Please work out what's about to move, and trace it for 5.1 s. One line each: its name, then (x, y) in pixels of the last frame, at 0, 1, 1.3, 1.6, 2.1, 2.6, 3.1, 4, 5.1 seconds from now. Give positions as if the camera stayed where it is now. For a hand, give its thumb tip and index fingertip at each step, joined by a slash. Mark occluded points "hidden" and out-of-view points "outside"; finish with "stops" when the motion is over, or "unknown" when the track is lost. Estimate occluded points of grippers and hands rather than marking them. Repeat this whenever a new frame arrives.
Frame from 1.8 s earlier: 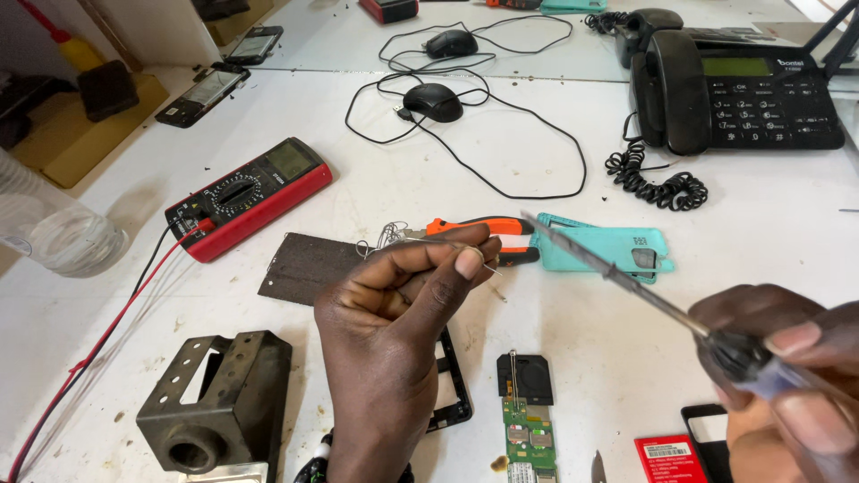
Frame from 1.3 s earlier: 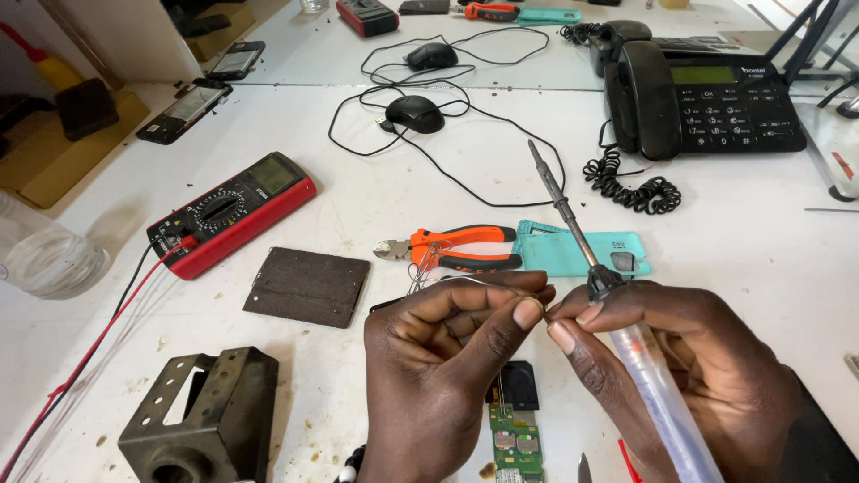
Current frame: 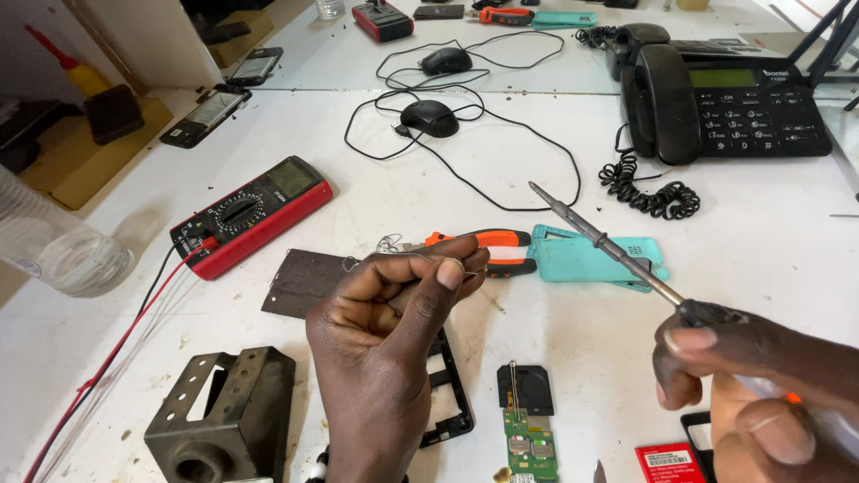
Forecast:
soldering iron with clear handle: (705, 319) (672, 337) (664, 339) (660, 341) (659, 345) (660, 347) stops
thin solder wire: (436, 258) (448, 264) (455, 268) (453, 270) stops
right hand: (753, 402)/(690, 340) (729, 355)/(725, 310) (720, 356)/(710, 315) (719, 361)/(712, 318) (722, 366)/(711, 317) (724, 367)/(709, 319) (728, 370)/(711, 318) stops

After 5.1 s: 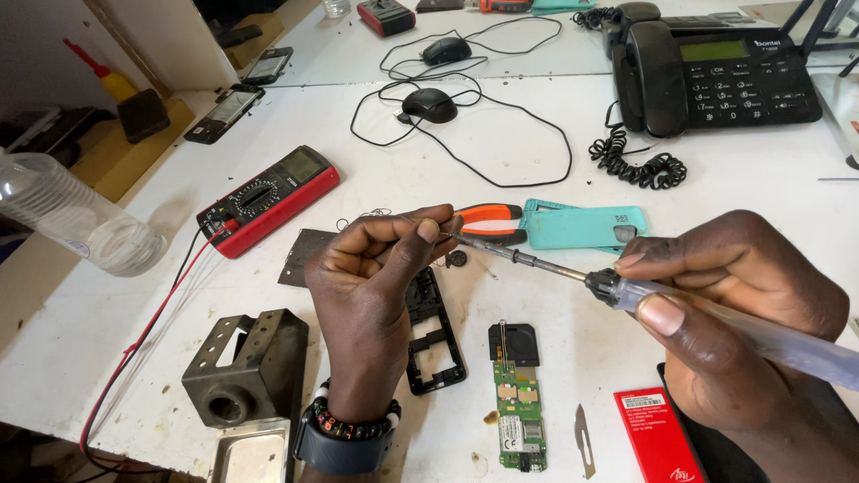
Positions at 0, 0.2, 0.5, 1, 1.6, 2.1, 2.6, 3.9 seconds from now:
soldering iron with clear handle: (608, 286) (606, 286) (606, 287) (609, 287) (611, 285) (611, 287) (613, 290) (664, 354)
thin solder wire: (435, 231) (434, 231) (434, 231) (433, 231) (433, 230) (433, 231) (433, 231) (395, 250)
left hand: (428, 225)/(431, 230) (428, 224)/(429, 231) (427, 224)/(430, 232) (427, 224)/(430, 231) (425, 224)/(427, 232) (423, 224)/(428, 229) (424, 224)/(429, 230) (451, 377)/(486, 353)
right hand: (659, 295)/(649, 259) (658, 296)/(646, 262) (658, 297)/(650, 261) (660, 296)/(647, 258) (662, 293)/(654, 258) (662, 297)/(654, 263) (663, 300)/(655, 264) (717, 388)/(684, 330)

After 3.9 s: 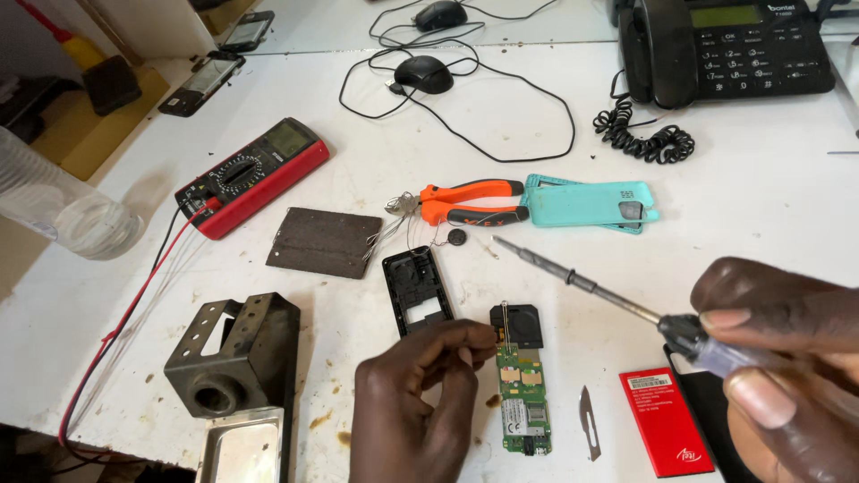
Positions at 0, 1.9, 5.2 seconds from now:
soldering iron with clear handle: (687, 335) (743, 456) (713, 329)
green phone circuit board: (521, 378) (517, 380) (486, 315)
left hand: (455, 362)/(492, 336) (502, 393)/(513, 389) (510, 374)/(495, 354)
right hand: (747, 371)/(710, 309) (752, 442)/(785, 455) (764, 349)/(711, 323)

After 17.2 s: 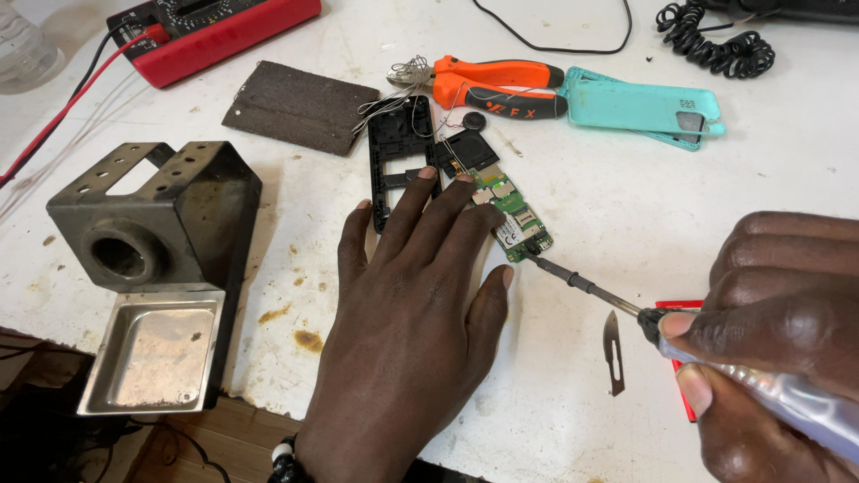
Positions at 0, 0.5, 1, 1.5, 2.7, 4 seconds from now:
soldering iron with clear handle: hidden hidden hidden (489, 229) (78, 300) (90, 306)
green phone circuit board: (497, 197) (495, 199) (494, 201) (471, 200) (477, 185) (527, 214)
left hand: (501, 274)/(497, 226) (501, 276)/(496, 232) (499, 280)/(495, 236) (491, 286)/(486, 224) (440, 407)/(421, 343) (457, 257)/(439, 177)

